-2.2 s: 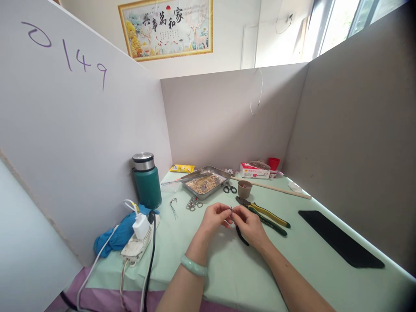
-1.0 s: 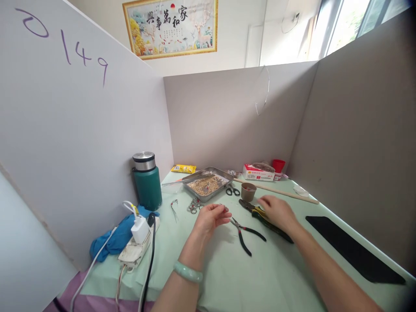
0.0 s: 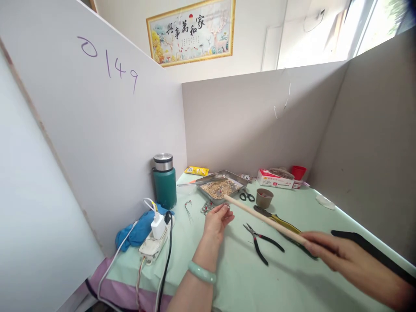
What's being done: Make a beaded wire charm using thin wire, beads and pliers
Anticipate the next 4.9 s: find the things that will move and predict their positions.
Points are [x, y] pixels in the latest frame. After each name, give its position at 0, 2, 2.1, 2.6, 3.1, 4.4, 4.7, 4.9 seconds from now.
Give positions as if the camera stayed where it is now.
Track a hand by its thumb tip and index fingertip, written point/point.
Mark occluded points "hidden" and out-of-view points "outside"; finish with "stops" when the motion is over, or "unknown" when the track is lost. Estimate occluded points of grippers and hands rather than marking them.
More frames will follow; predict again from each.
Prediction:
small black-handled pliers: [258, 238] [258, 238] [258, 238] [258, 238] [259, 242] [252, 230] stops
long wooden dowel: [292, 235] [278, 263] [282, 258] [296, 253] [314, 261] stops
beaded wire ring charm: [228, 205] [223, 200] [221, 202] [225, 207] [241, 214] [236, 213] [240, 215] [240, 214]
left hand: [228, 206]/[227, 205] [223, 201]/[226, 197] [220, 200]/[223, 199] [225, 204]/[224, 203] [241, 214]/[239, 213] [238, 213]/[235, 211] [242, 214]/[236, 212] [242, 214]/[238, 212]
right hand: [304, 245]/[300, 239] [288, 274]/[288, 289] [292, 269]/[292, 282] [284, 243]/[284, 239] [262, 248]/[263, 247] [253, 229]/[245, 227] [253, 233]/[247, 226] [252, 235]/[247, 228]

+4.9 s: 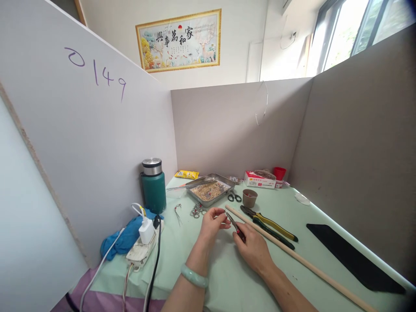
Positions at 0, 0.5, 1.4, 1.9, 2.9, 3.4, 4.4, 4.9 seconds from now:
small black-handled pliers: [237, 229] [238, 229] [239, 230] [244, 227] [237, 234] [239, 237] stops

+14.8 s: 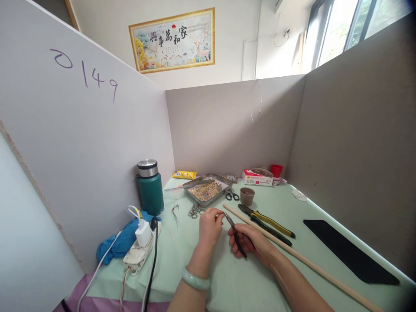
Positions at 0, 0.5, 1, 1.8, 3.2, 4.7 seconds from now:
small black-handled pliers: [236, 234] [237, 234] [236, 234] [233, 228] stops

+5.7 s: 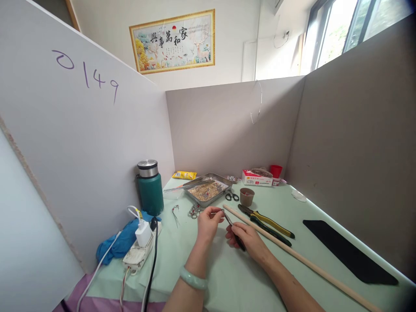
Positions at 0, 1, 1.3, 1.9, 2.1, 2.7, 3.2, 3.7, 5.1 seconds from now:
beaded wire ring charm: [224, 214] [225, 213] [224, 213] [225, 213] [225, 214] [224, 215] [216, 212] [216, 210] [220, 205]
left hand: [223, 212]/[222, 211] [222, 215]/[226, 215] [222, 215]/[226, 215] [222, 214]/[226, 215] [222, 214]/[226, 215] [222, 215]/[225, 216] [214, 210]/[215, 210] [214, 208]/[214, 210] [218, 201]/[218, 201]
right hand: [232, 227]/[227, 232] [234, 225]/[228, 232] [234, 225]/[227, 232] [234, 226]/[227, 233] [234, 226]/[226, 232] [233, 226]/[226, 232] [234, 227]/[231, 230] [280, 199]/[249, 188] [268, 201]/[242, 195]

